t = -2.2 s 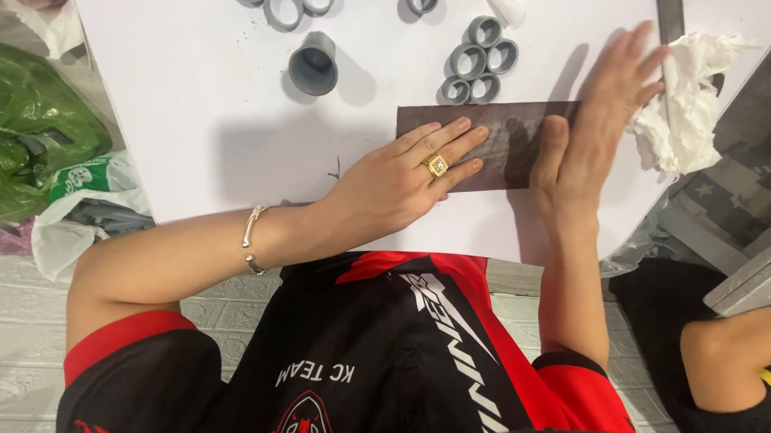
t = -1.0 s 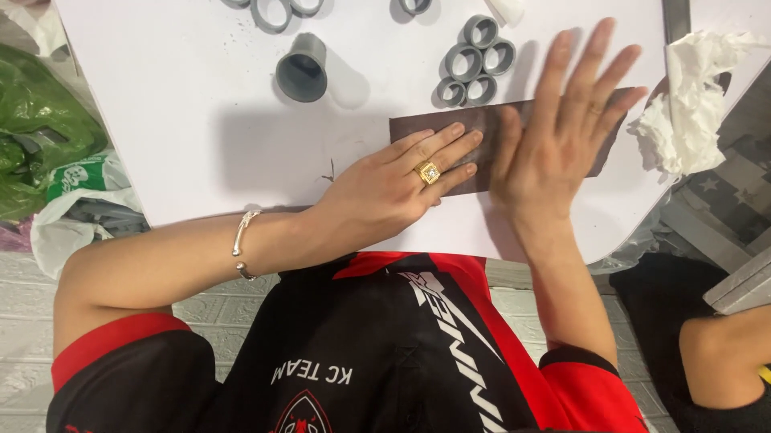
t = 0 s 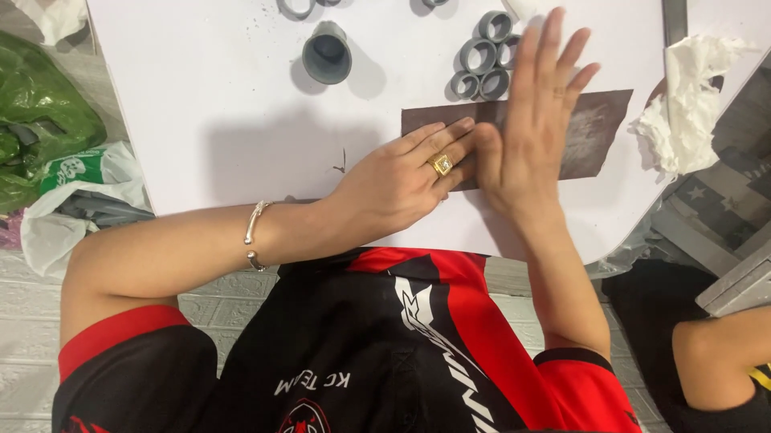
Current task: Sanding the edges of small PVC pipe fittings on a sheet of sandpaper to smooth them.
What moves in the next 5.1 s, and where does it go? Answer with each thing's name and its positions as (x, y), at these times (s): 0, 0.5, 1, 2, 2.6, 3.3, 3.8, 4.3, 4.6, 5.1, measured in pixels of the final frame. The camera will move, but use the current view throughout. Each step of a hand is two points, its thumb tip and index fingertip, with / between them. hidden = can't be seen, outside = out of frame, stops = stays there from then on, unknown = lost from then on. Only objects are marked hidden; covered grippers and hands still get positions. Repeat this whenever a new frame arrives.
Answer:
right hand: (488, 123)/(538, 31) (479, 105)/(522, 39) (585, 93)/(663, 26) (491, 101)/(546, 30) (592, 96)/(686, 6) (472, 114)/(529, 39) (611, 54)/outside (502, 118)/(580, 12) (465, 117)/(530, 30) (547, 66)/(624, 2)

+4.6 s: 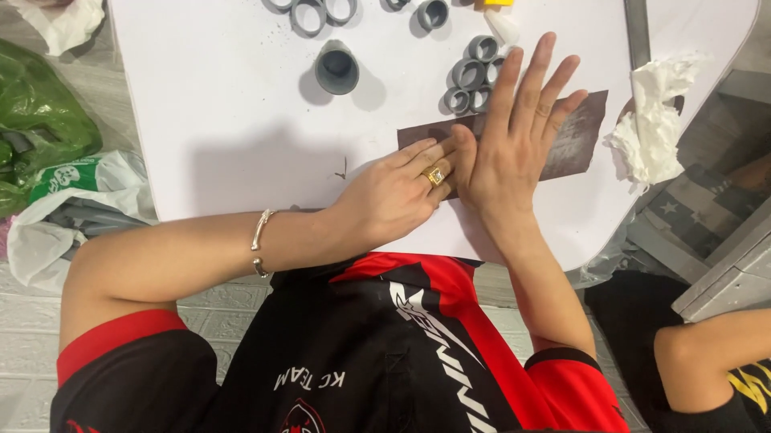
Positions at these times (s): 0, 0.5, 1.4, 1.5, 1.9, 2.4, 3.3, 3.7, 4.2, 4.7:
left hand: (438, 189)/(459, 170) (440, 185)/(477, 166) (445, 186)/(456, 170) (447, 182)/(453, 173) (443, 184)/(473, 157) (440, 186)/(475, 157) (439, 190)/(473, 160) (438, 183)/(444, 175) (443, 183)/(465, 161) (439, 193)/(473, 158)
right hand: (458, 131)/(514, 58) (530, 89)/(593, 37) (466, 134)/(524, 57) (462, 132)/(515, 58) (492, 110)/(549, 46) (589, 83)/(662, 18) (553, 114)/(615, 30) (440, 148)/(488, 57) (469, 110)/(513, 50) (585, 74)/(649, 12)

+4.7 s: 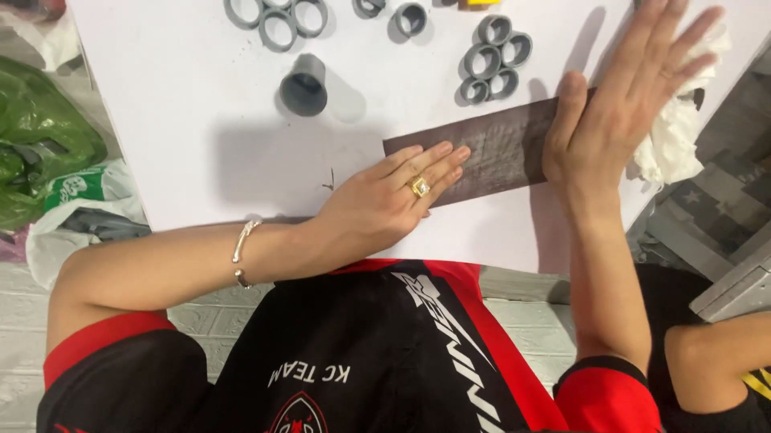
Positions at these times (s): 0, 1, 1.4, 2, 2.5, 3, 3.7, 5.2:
small gray PVC pipe ring: hidden (547, 175) (550, 194) (535, 175) (487, 186) hidden hidden hidden
right hand: (580, 74)/outside (548, 184)/(560, 162) (555, 209)/(560, 175) (524, 181)/(543, 164) (483, 195)/(505, 183) (479, 117)/(545, 41) (466, 111)/(532, 39) (458, 118)/(518, 43)

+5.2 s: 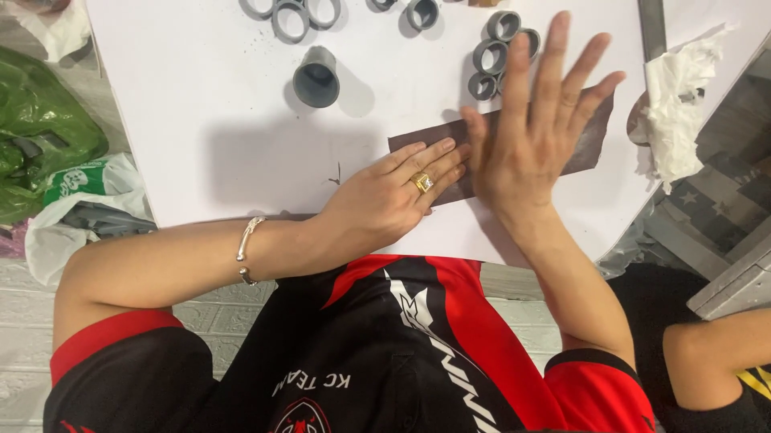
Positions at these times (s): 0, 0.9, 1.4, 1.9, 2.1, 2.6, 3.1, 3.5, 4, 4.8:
left hand: (431, 197)/(459, 168) (431, 201)/(460, 166) (435, 212)/(456, 171) (434, 214)/(464, 171) (433, 214)/(462, 172) (431, 212)/(460, 172) (434, 204)/(466, 168) (436, 201)/(469, 166) (432, 205)/(467, 167) (433, 190)/(442, 182)
right hand: (464, 115)/(525, 40) (470, 119)/(538, 36) (450, 118)/(513, 40) (466, 116)/(547, 34) (460, 126)/(539, 42) (454, 121)/(531, 35) (519, 137)/(594, 42) (482, 118)/(548, 39) (545, 111)/(631, 23) (446, 124)/(486, 57)

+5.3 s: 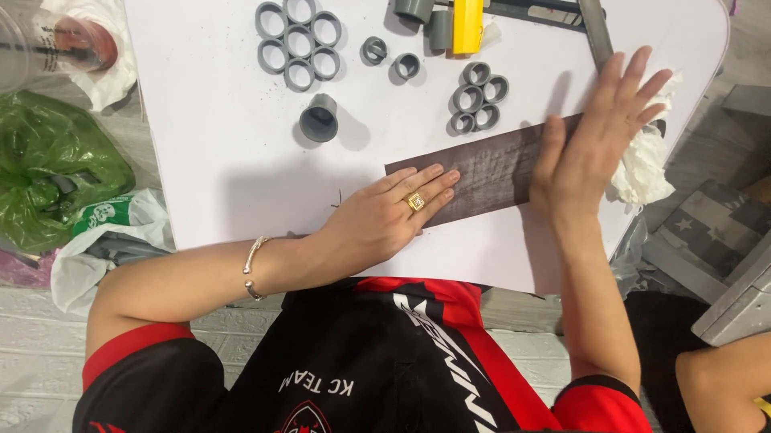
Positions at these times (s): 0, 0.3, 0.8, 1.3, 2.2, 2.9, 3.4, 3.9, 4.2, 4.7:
left hand: (423, 219)/(452, 189) (424, 222)/(450, 190) (421, 220)/(442, 193) (419, 219)/(448, 192) (424, 232)/(446, 196) (426, 230)/(450, 191) (423, 231)/(447, 192) (415, 221)/(442, 187) (415, 222)/(442, 187) (412, 207)/(440, 187)
right hand: (552, 113)/(613, 63) (500, 141)/(555, 68) (432, 158)/(470, 94) (519, 119)/(578, 62) (439, 152)/(491, 84) (509, 145)/(567, 80) (438, 155)/(493, 85) (511, 132)/(584, 66) (450, 157)/(517, 72) (430, 152)/(486, 87)

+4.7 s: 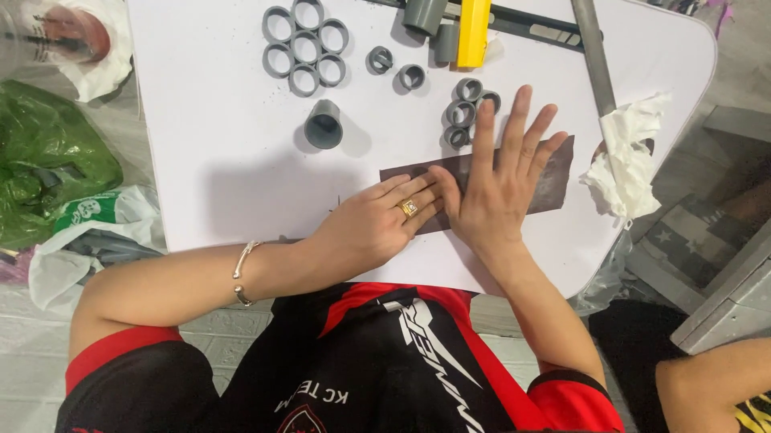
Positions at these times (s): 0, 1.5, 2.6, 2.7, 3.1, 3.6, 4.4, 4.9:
left hand: (413, 218)/(442, 199) (407, 214)/(428, 205) (411, 213)/(437, 201) (412, 211)/(440, 200) (424, 237)/(441, 204) (436, 234)/(450, 201) (422, 223)/(435, 202) (422, 224)/(438, 203)
right hand: (434, 164)/(491, 104) (419, 191)/(457, 109) (510, 142)/(580, 88) (516, 139)/(589, 83) (454, 176)/(520, 94) (438, 160)/(478, 99) (518, 160)/(590, 106) (453, 196)/(528, 106)

